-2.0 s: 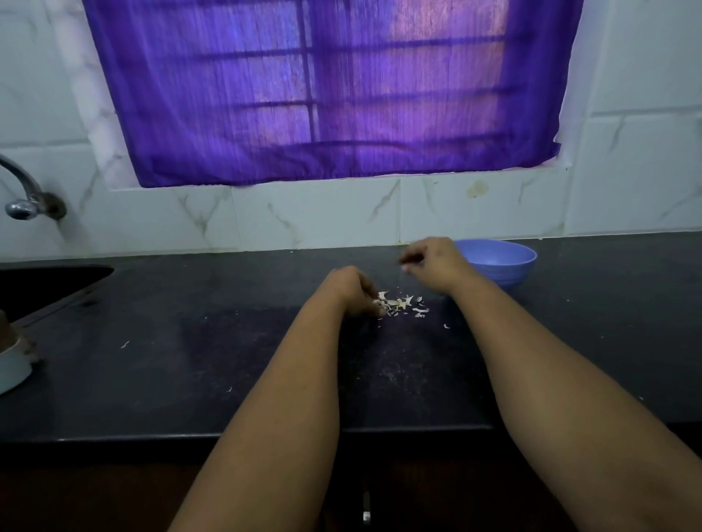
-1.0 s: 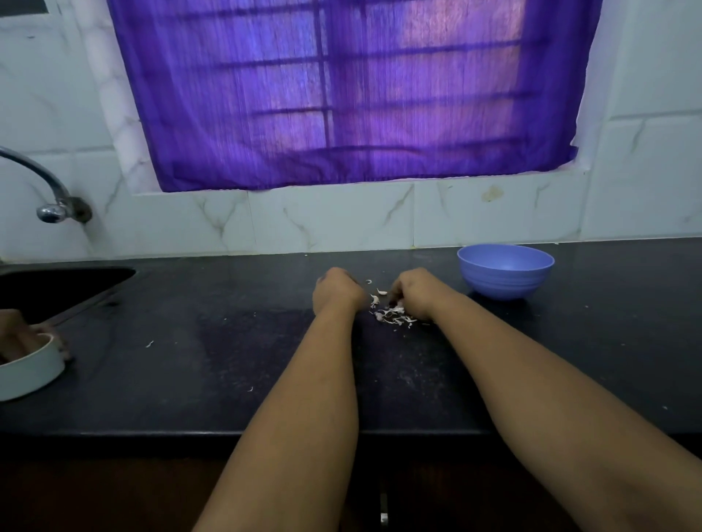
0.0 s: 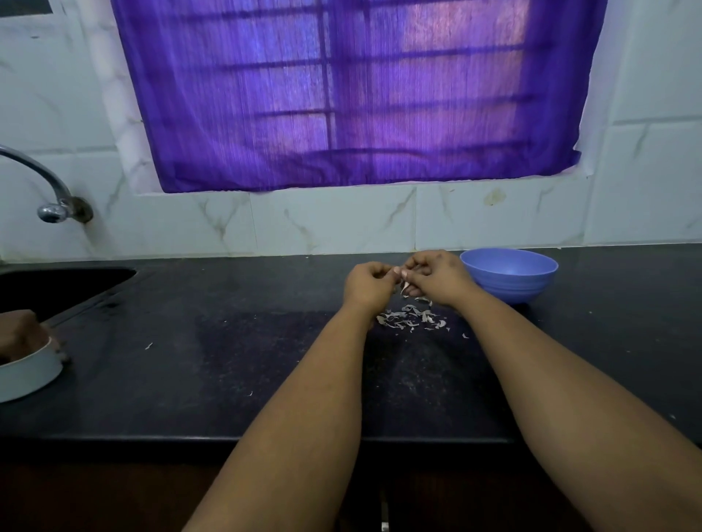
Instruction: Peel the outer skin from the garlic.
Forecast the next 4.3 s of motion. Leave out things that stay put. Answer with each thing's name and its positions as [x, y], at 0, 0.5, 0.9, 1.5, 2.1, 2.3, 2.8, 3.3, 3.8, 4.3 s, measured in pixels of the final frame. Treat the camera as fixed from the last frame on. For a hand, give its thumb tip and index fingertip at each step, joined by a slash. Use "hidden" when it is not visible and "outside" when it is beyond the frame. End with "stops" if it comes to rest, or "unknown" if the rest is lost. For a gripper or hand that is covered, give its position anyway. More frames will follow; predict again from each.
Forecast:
right hand: [401, 273]/[404, 276] [396, 271]/[400, 271] [401, 276]/[403, 271] [405, 278]/[408, 275] [404, 276]/[405, 275] [403, 275]/[405, 275] [402, 260]/[407, 262] [410, 273]/[412, 270] [404, 263]/[415, 262] [402, 262]/[413, 260]

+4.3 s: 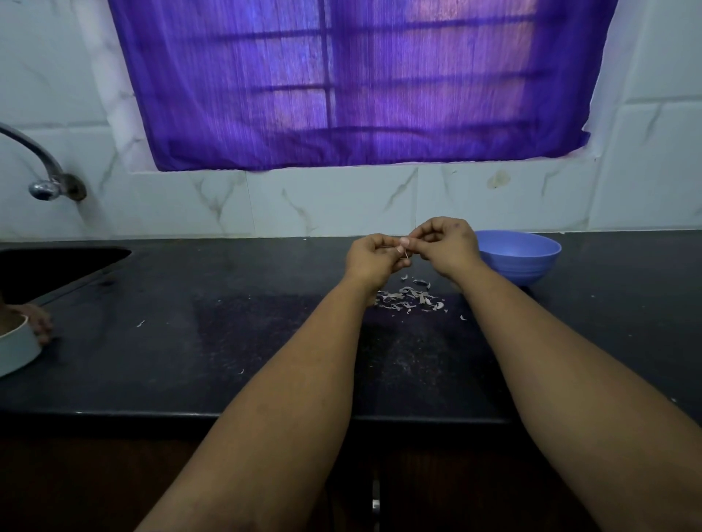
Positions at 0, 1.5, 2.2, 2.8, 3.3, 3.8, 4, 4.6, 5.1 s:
garlic clove: [403, 248] [391, 238] [381, 238] [392, 241] [400, 236] [403, 239] [402, 238] [397, 236] [395, 240]
left hand: [401, 250]/[404, 249] [394, 244]/[395, 235] [376, 234]/[381, 236] [389, 243]/[394, 239] [399, 241]/[400, 233] [403, 243]/[401, 236] [398, 245]/[400, 236] [401, 241]/[401, 235] [401, 242]/[396, 238]
right hand: [400, 242]/[411, 240] [404, 236]/[413, 237] [407, 239]/[411, 253] [417, 238]/[416, 239] [403, 234]/[406, 223] [405, 239]/[414, 221] [408, 236]/[410, 223] [400, 240]/[401, 232] [400, 238]/[398, 238]

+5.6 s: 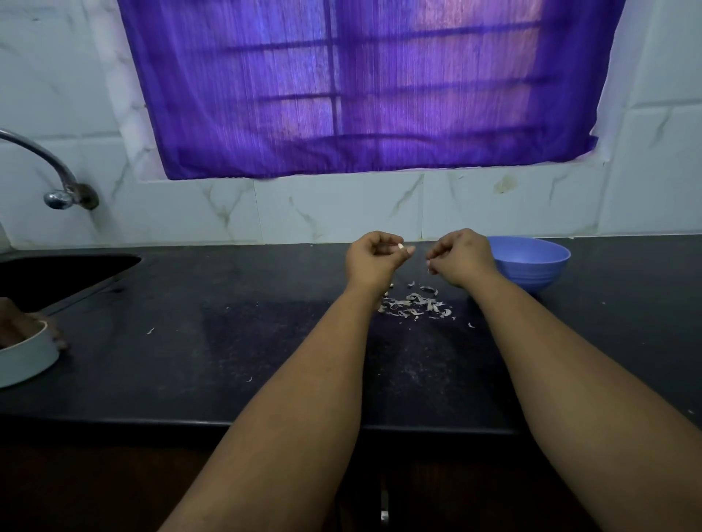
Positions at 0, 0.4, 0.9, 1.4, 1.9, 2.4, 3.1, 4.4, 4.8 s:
garlic clove: [400, 247] [395, 252] [402, 248] [414, 247] [418, 254] [413, 243] stops
left hand: [412, 250]/[401, 244] [410, 253]/[398, 251] [414, 256]/[395, 245] [416, 253]/[414, 253] [420, 257]/[416, 254] [405, 251]/[409, 246] [412, 253]/[410, 252] [411, 247]/[411, 243] [411, 247]/[411, 243]
right hand: [431, 262]/[428, 259] [424, 257]/[433, 261] [400, 249]/[405, 250] [412, 238]/[411, 246] [418, 251]/[413, 254] [411, 244]/[413, 238] [415, 246]/[410, 241] [408, 241]/[417, 239] [409, 240]/[418, 238]

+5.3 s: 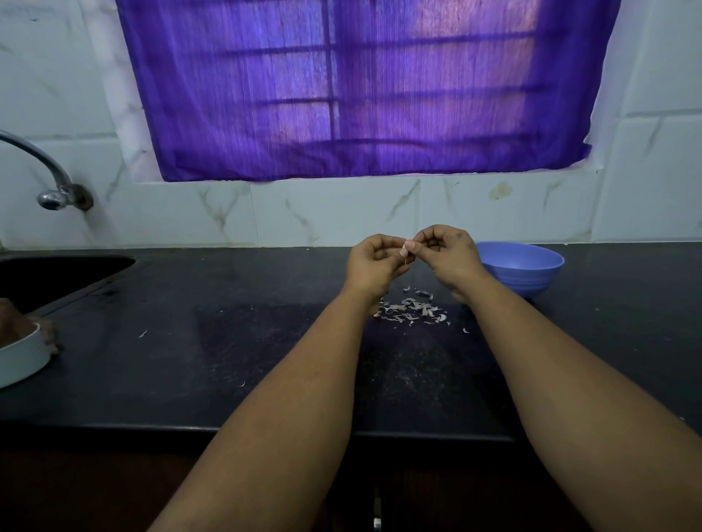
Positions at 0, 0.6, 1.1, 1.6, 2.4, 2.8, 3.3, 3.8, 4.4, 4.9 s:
right hand: [405, 245]/[412, 244] [404, 246]/[411, 245] [407, 248]/[413, 247] [404, 246]/[409, 247] [407, 241]/[410, 244] [404, 241]/[407, 246] [417, 236]/[413, 232] [404, 242]/[407, 243] [410, 240]/[407, 239] [402, 249]/[404, 251]

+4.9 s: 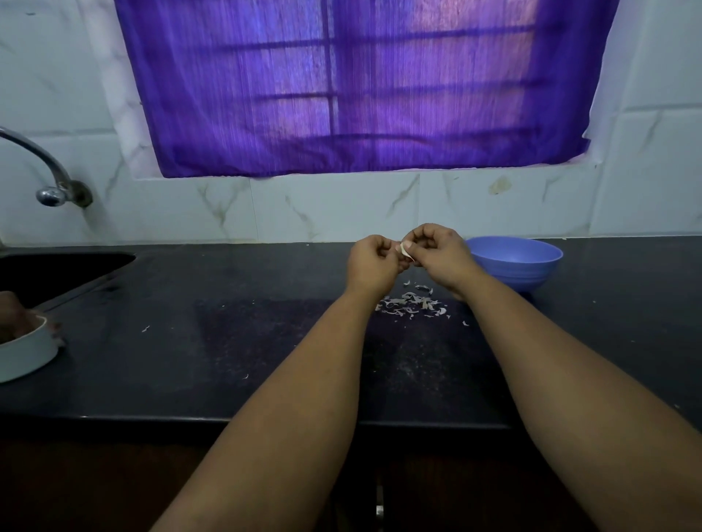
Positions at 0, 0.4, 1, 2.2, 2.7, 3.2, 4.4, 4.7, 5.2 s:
left hand: [395, 247]/[398, 252] [391, 245]/[393, 251] [386, 244]/[389, 247] [398, 245]/[401, 245] [399, 237]/[405, 237] [396, 239]/[405, 239] [391, 233]/[393, 238] [386, 230]/[390, 236] [377, 233]/[383, 236]

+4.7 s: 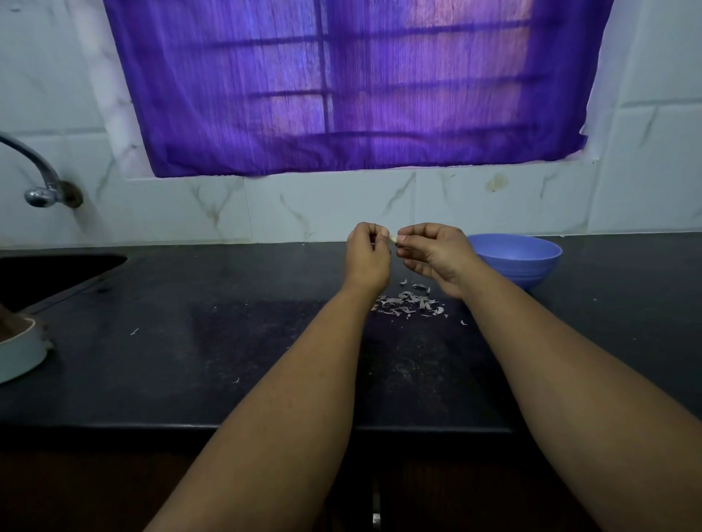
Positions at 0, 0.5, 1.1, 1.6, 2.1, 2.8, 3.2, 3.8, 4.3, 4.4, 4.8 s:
garlic clove: [394, 240] [389, 244] [403, 242] [403, 243] [401, 243] [403, 235] [399, 235] [403, 233] [400, 240] [398, 241] [408, 243]
left hand: [382, 228]/[386, 234] [373, 231]/[378, 234] [390, 267]/[384, 269] [391, 259]/[376, 262] [403, 240]/[397, 249] [399, 236]/[403, 241] [393, 228]/[393, 236] [396, 238]/[399, 243] [394, 243]/[400, 251] [393, 240]/[401, 251] [394, 246]/[394, 263]
right hand: [397, 239]/[398, 235] [392, 246]/[395, 240] [409, 243]/[401, 239] [405, 254]/[405, 238] [402, 250]/[401, 240] [407, 234]/[406, 224] [401, 240]/[403, 226] [417, 223]/[406, 224] [408, 231]/[403, 229] [401, 238]/[398, 236] [409, 240]/[411, 239]

